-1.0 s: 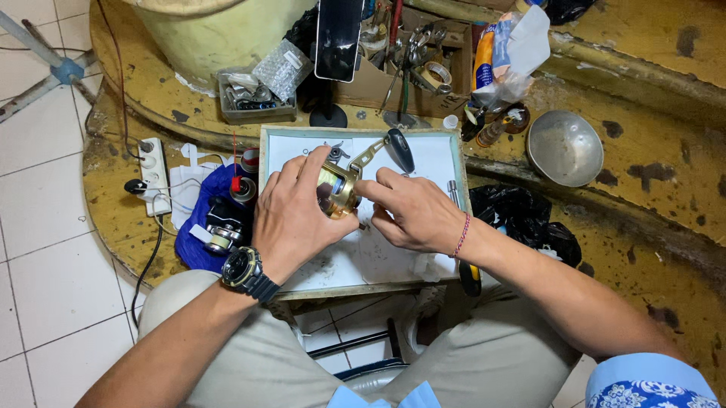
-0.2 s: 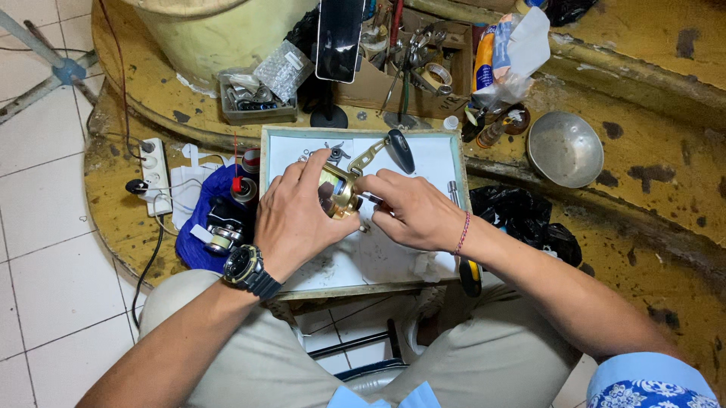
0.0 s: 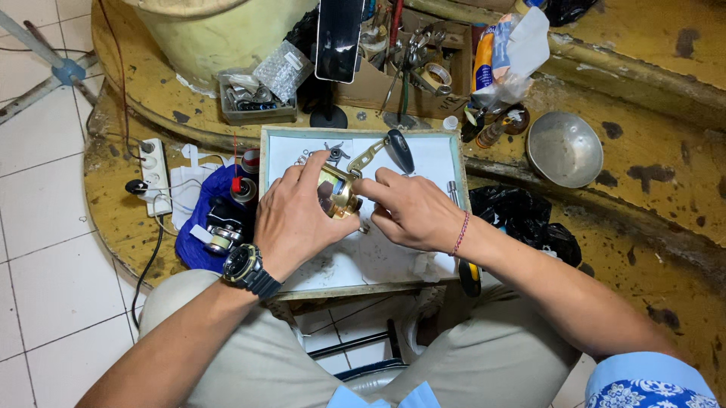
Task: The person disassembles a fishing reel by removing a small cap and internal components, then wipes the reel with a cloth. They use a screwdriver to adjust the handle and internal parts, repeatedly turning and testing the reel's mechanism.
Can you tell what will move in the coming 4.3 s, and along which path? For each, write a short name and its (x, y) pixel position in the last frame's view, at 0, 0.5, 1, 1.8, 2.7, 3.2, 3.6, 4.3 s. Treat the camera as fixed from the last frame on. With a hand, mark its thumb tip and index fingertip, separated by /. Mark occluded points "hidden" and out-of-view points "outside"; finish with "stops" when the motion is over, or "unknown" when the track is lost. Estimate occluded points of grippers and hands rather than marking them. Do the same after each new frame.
left hand: (359, 214)/(327, 153) (362, 216)/(327, 162) (356, 216)/(322, 163) (353, 206)/(314, 147) (360, 213)/(327, 151) (359, 214)/(327, 152) (361, 212)/(328, 153) (357, 207)/(317, 149)
right hand: (380, 207)/(367, 202) (385, 207)/(362, 198) (373, 206)/(355, 194) (367, 198)/(355, 183) (378, 210)/(358, 196) (378, 210)/(356, 196) (379, 209)/(358, 197) (385, 210)/(367, 187)

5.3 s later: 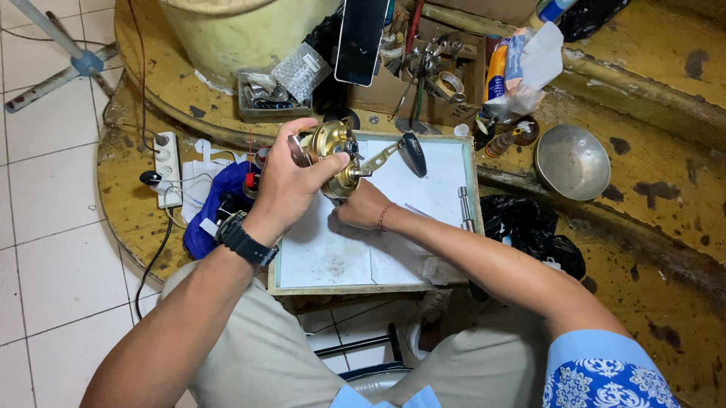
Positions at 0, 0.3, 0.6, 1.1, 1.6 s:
gold fishing reel: (332, 156) (330, 157) (330, 157) (355, 180) (367, 198)
left hand: (350, 159)/(317, 123) (350, 161)/(317, 124) (350, 161)/(318, 122) (367, 187)/(348, 134) (371, 212)/(368, 151)
right hand: (334, 208)/(333, 198) (336, 212)/(336, 203) (363, 185)/(358, 164) (435, 195)/(431, 184) (423, 217)/(419, 207)

